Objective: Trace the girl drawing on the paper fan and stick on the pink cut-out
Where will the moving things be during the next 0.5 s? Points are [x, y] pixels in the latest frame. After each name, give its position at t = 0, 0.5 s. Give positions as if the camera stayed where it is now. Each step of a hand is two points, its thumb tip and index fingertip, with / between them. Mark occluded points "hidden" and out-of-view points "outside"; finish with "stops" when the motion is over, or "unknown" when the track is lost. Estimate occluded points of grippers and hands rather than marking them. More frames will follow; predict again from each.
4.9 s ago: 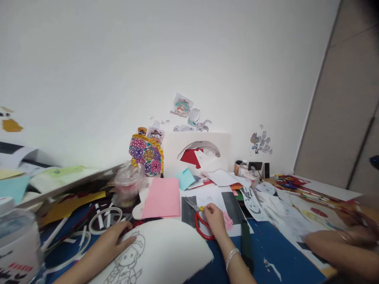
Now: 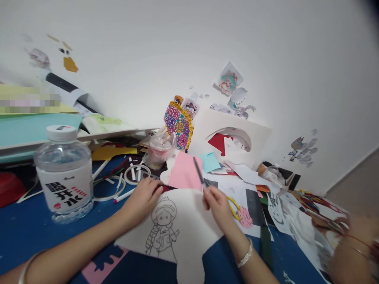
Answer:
black pen with clear barrel: [200, 174] [175, 208]
left hand: [163, 187]/[164, 189] [181, 214]/[175, 225]
right hand: [205, 190]/[207, 203] [179, 215]/[170, 205]

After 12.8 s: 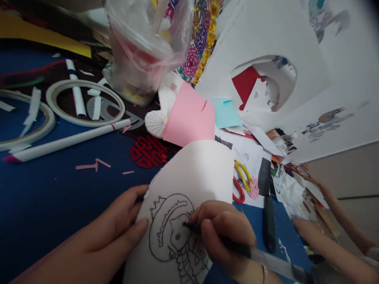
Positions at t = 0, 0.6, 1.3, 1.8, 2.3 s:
white paper fan with girl drawing: [185, 213] [185, 213] [184, 212] [184, 212] [195, 241]
black pen with clear barrel: hidden [237, 249] [237, 248] [237, 247] [313, 199]
left hand: [154, 214]/[151, 177] [153, 213]/[151, 177] [151, 213]/[152, 177] [155, 212]/[144, 177] [155, 184]/[162, 163]

